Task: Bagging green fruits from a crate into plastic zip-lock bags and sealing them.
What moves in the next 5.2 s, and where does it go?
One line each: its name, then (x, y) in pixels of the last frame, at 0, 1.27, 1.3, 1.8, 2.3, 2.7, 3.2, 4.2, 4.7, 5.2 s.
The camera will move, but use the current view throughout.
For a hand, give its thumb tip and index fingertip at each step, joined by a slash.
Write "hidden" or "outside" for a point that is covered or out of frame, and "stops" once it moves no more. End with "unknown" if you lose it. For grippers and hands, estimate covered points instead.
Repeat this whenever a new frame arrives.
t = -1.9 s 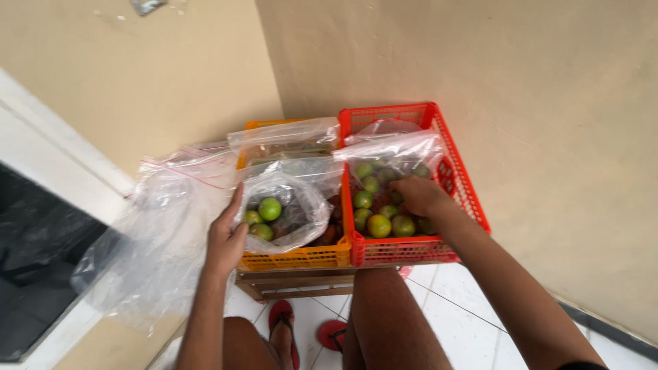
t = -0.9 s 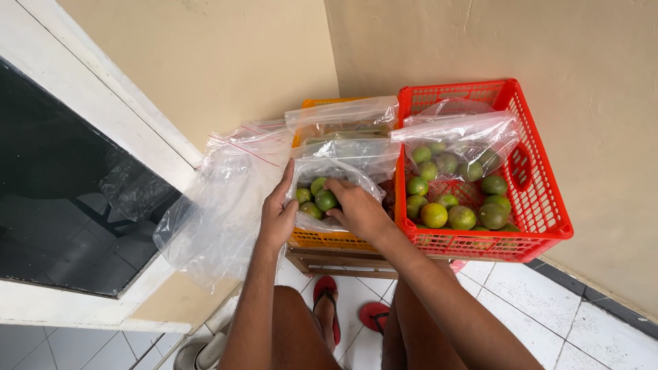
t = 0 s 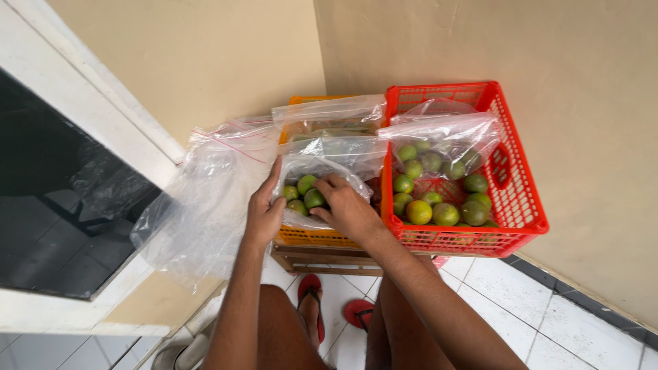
round green fruit: (314, 199) (323, 211) stops
green fruit with orange patch: (403, 184) (403, 184) (403, 184) (403, 184) (403, 184) (403, 184) (403, 184) (405, 171) (406, 166) (415, 153)
right hand: (313, 210)/(314, 185) (456, 211)/(448, 200) (456, 210)/(448, 201) (452, 203)/(457, 191) (463, 196)/(468, 180) (472, 197)/(464, 181) (448, 200)/(459, 179) (406, 190)/(399, 180) (406, 179)/(410, 153) (409, 164)/(422, 142)

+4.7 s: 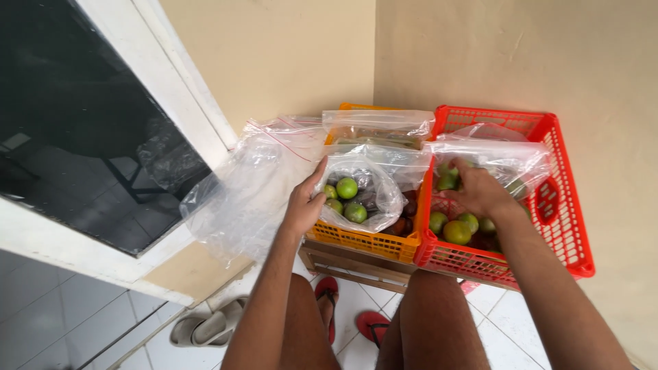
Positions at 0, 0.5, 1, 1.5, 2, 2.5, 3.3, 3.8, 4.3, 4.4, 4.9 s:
green fruit with orange patch: (447, 181) (458, 170) (455, 164) (356, 179) (359, 191) stops
right hand: (443, 195)/(452, 171) (449, 181)/(466, 161) (445, 171)/(453, 158) (356, 183)/(351, 163) (361, 180)/(357, 172) (379, 183)/(381, 167) (385, 168)/(384, 158) (384, 169)/(383, 158) (375, 178)/(379, 150) (373, 182)/(376, 148) (377, 178)/(377, 150)

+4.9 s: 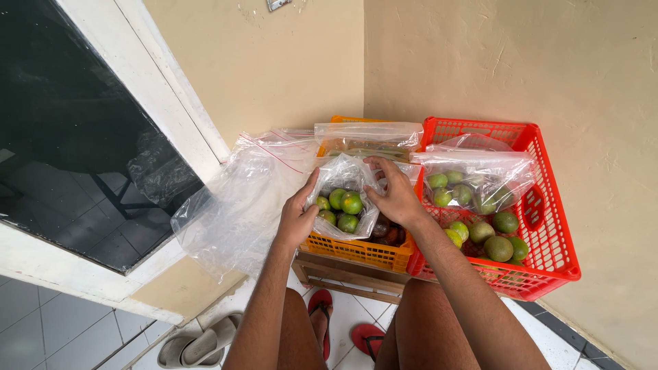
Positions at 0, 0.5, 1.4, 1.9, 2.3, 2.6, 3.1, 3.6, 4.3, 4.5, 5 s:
clear zip-lock bag with red seal: (344, 199) (343, 198) (348, 194) (347, 195) (341, 198) (345, 197) (338, 191) (336, 192) stops
left hand: (312, 213)/(318, 170) (312, 194)/(317, 169) (293, 194)/(296, 185) (299, 190)/(291, 178) (300, 186)/(303, 182) (287, 186)/(284, 184) (301, 171)/(307, 174) (280, 173)/(275, 169) (279, 172)/(282, 166) (280, 169)/(278, 160) (278, 176)/(274, 176)
right hand: (367, 188)/(365, 161) (369, 192)/(360, 162) (413, 175)/(407, 164) (394, 177)/(395, 157) (382, 166)/(378, 157) (397, 175)/(395, 160) (354, 164)/(356, 156) (371, 171)/(378, 150) (373, 166)/(369, 146) (370, 155)/(364, 135) (375, 147)/(364, 128)

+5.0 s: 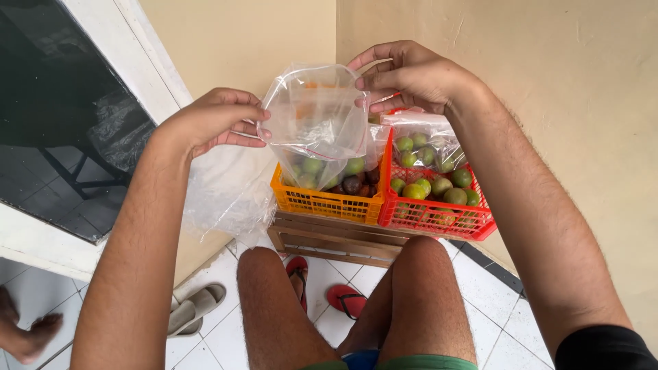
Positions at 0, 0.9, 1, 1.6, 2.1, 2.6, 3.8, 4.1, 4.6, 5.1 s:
clear zip-lock bag with red seal: (320, 132) (326, 129) (327, 126) (321, 121) (322, 124) (321, 128) (330, 114) (332, 112) (325, 132) (321, 135)
left hand: (269, 116)/(265, 117) (245, 101)/(241, 85) (235, 97)/(229, 83) (254, 83)/(253, 86) (243, 99)/(243, 89) (226, 98)/(224, 102) (222, 71)/(235, 73) (243, 68)/(239, 66) (274, 89)/(271, 72) (269, 102)/(268, 99)
right hand: (359, 87)/(348, 72) (375, 79)/(374, 68) (381, 81)/(391, 70) (369, 70)/(370, 43) (407, 66)/(391, 54) (417, 69)/(398, 84) (420, 45)/(416, 29) (438, 47)/(423, 32) (292, 84)/(290, 69) (275, 100)/(277, 91)

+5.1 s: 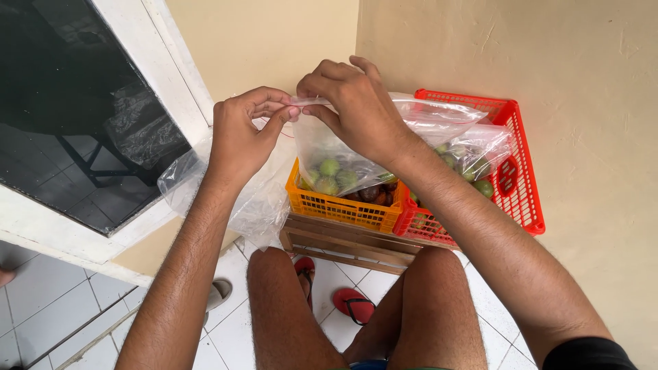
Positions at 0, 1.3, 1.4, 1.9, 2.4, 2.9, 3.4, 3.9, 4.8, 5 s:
right hand: (301, 107)/(304, 98) (308, 110)/(313, 105) (309, 109)/(309, 104) (306, 108)/(308, 107) (317, 104)/(320, 106) (313, 108)/(314, 104) (317, 104)/(315, 105) (313, 103)/(312, 103) (349, 98)/(349, 101) (350, 99)/(348, 99)

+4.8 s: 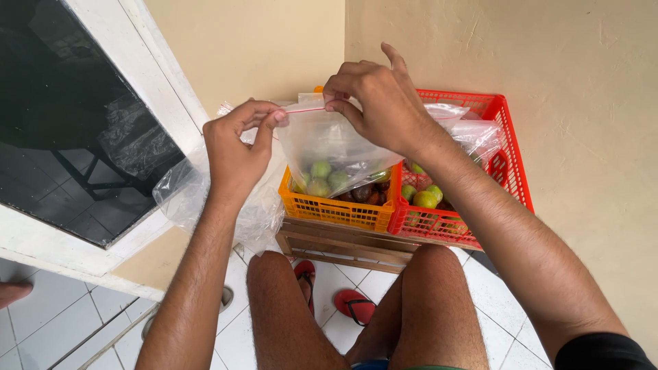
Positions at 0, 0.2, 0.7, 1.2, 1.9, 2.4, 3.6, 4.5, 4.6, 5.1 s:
clear zip-lock bag with red seal: (337, 147) (340, 146) (339, 146) (339, 144) (344, 146) (345, 168) (343, 177) stops
left hand: (275, 111)/(284, 115) (276, 109)/(285, 115) (271, 107)/(278, 112) (263, 106)/(268, 110) (264, 126)/(265, 120) (343, 147)/(322, 147) (341, 171)/(335, 186) stops
right hand: (331, 101)/(331, 104) (333, 102)/(330, 102) (351, 102)/(348, 103) (370, 97)/(372, 97) (401, 105)/(428, 48) (368, 131)/(361, 125) (348, 163)/(351, 156) (341, 160)/(345, 154) stops

